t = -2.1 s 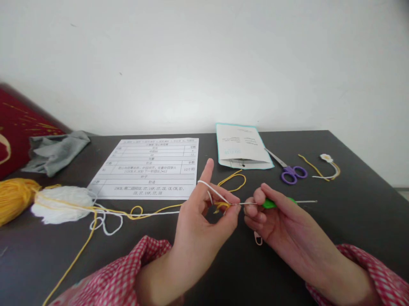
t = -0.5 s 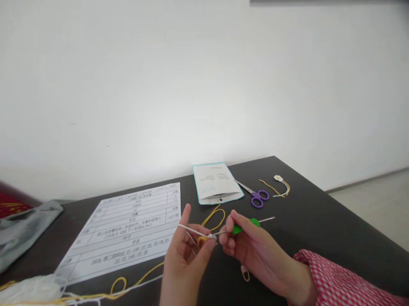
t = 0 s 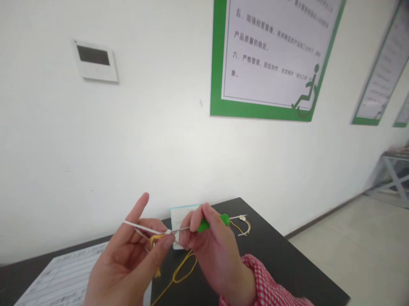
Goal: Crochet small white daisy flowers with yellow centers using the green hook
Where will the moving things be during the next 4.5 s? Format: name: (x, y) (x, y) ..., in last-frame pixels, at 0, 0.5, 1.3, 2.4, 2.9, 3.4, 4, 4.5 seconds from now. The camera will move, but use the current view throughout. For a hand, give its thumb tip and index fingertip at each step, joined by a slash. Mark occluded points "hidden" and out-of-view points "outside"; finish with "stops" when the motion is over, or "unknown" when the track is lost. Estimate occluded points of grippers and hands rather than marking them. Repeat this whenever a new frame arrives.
green crochet hook: (211, 224) (190, 217) (166, 250) (217, 271) (222, 261) (211, 275) (214, 274) (216, 234)
white and yellow crocheted daisy: (161, 240) (147, 228) (152, 233) (157, 274) (156, 278) (159, 280) (159, 283) (156, 286)
left hand: (176, 227)/(147, 197) (160, 219)/(144, 189) (158, 221)/(139, 187) (159, 269)/(169, 213) (153, 281)/(179, 225) (156, 283)/(181, 224) (156, 288)/(181, 227) (153, 289)/(181, 228)
right hand: (207, 202)/(193, 231) (188, 194)/(174, 223) (162, 260)/(155, 273) (211, 268)/(180, 292) (212, 248)/(186, 286) (212, 267)/(190, 300) (216, 258)/(191, 294) (207, 213)/(193, 272)

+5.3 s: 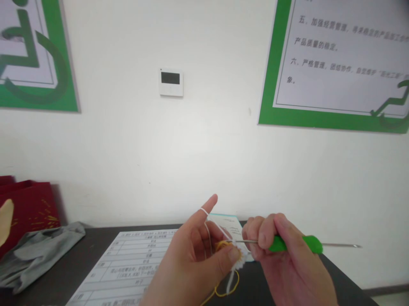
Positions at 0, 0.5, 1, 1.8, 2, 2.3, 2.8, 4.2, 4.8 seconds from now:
green crochet hook: (293, 245) (254, 268) (293, 290) (324, 251) (323, 251) (322, 250) (321, 253) (291, 251) (293, 261)
white and yellow crocheted daisy: (234, 254) (238, 261) (241, 284) (245, 281) (245, 277) (242, 270) (240, 271) (237, 251) (237, 258)
left hand: (248, 246)/(215, 198) (258, 266)/(233, 212) (249, 292)/(245, 229) (255, 281)/(252, 230) (258, 274)/(248, 226) (260, 252)/(250, 224) (257, 254)/(245, 221) (233, 230)/(216, 197) (243, 241)/(207, 196)
right hand: (280, 215)/(266, 250) (256, 291)/(238, 282) outside (306, 217)/(301, 265) (305, 221)/(298, 267) (305, 219)/(295, 266) (302, 221)/(288, 266) (244, 247)/(262, 257) (282, 265)/(259, 254)

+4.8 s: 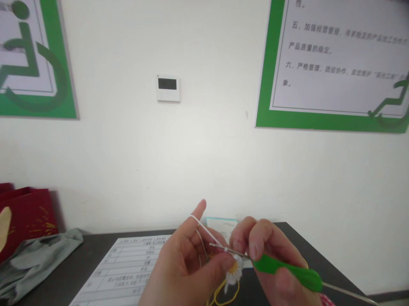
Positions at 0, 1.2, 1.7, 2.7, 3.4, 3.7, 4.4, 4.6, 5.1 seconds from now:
green crochet hook: (286, 271) (276, 294) (299, 263) hidden (301, 270) (308, 269) (322, 266) (323, 270) (336, 277)
white and yellow crocheted daisy: (233, 267) (233, 303) (234, 289) (228, 305) (230, 281) (235, 288) outside outside (231, 305)
left hand: (237, 249)/(204, 201) (244, 287)/(229, 225) (243, 263)/(214, 207) (235, 294)/(238, 233) (239, 254)/(206, 201) (243, 271)/(222, 215) outside/(250, 239) (240, 304)/(250, 237) (231, 301)/(255, 240)
right hand: (274, 276)/(253, 263) outside (304, 238)/(267, 275) unknown

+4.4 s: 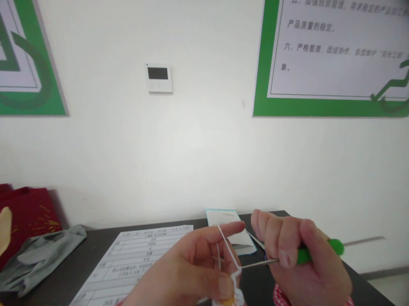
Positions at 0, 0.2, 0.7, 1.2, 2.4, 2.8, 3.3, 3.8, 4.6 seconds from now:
green crochet hook: (314, 252) (315, 255) (329, 262) (322, 256) (275, 246) (280, 249) (276, 255) (272, 239) (285, 244)
white and yellow crocheted daisy: (229, 297) (224, 293) (224, 292) (224, 294) (233, 251) (238, 249) (236, 242) (247, 255) (254, 264)
left hand: (236, 298)/(244, 228) (231, 291)/(244, 226) (223, 288)/(250, 229) (223, 290)/(251, 230) (231, 233)/(198, 194) (230, 235)/(203, 193) (235, 242)/(209, 193) (239, 261)/(222, 209) (250, 267)/(228, 210)
right hand: (307, 219)/(288, 277) (304, 221)/(284, 275) (318, 230)/(294, 289) (309, 223)/(291, 281) (233, 244)/(249, 241) (241, 238)/(258, 240) (242, 235)/(261, 242) (276, 204)/(256, 245) (278, 211)/(265, 269)

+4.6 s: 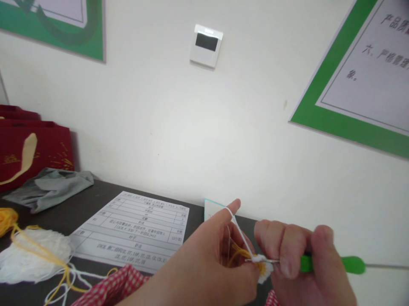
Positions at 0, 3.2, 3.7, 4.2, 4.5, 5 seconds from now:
green crochet hook: (327, 264) hidden hidden (269, 272) (292, 275) (346, 266)
white and yellow crocheted daisy: (261, 267) (252, 251) (248, 257) (240, 252) (237, 249) (239, 263)
left hand: (259, 269)/(241, 206) (262, 254)/(221, 190) (256, 261)/(221, 192) (249, 251)/(220, 188) (242, 250)/(225, 190) (249, 260)/(237, 209)

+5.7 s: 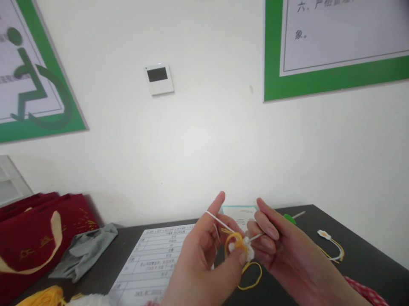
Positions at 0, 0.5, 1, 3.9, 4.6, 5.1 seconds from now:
green crochet hook: (282, 223) (277, 225) (304, 232) (314, 296) (341, 241) hidden
white and yellow crocheted daisy: (242, 249) (237, 253) (242, 248) (274, 301) (265, 273) (259, 256)
left hand: (245, 244)/(223, 194) (245, 250)/(225, 189) (260, 250)/(222, 195) outside/(299, 257) (273, 283)/(270, 229) (280, 267)/(246, 209)
right hand: (256, 197)/(275, 238) (252, 205)/(272, 241) (284, 201)/(291, 253) (354, 276)/outside (309, 214)/(315, 284) unknown

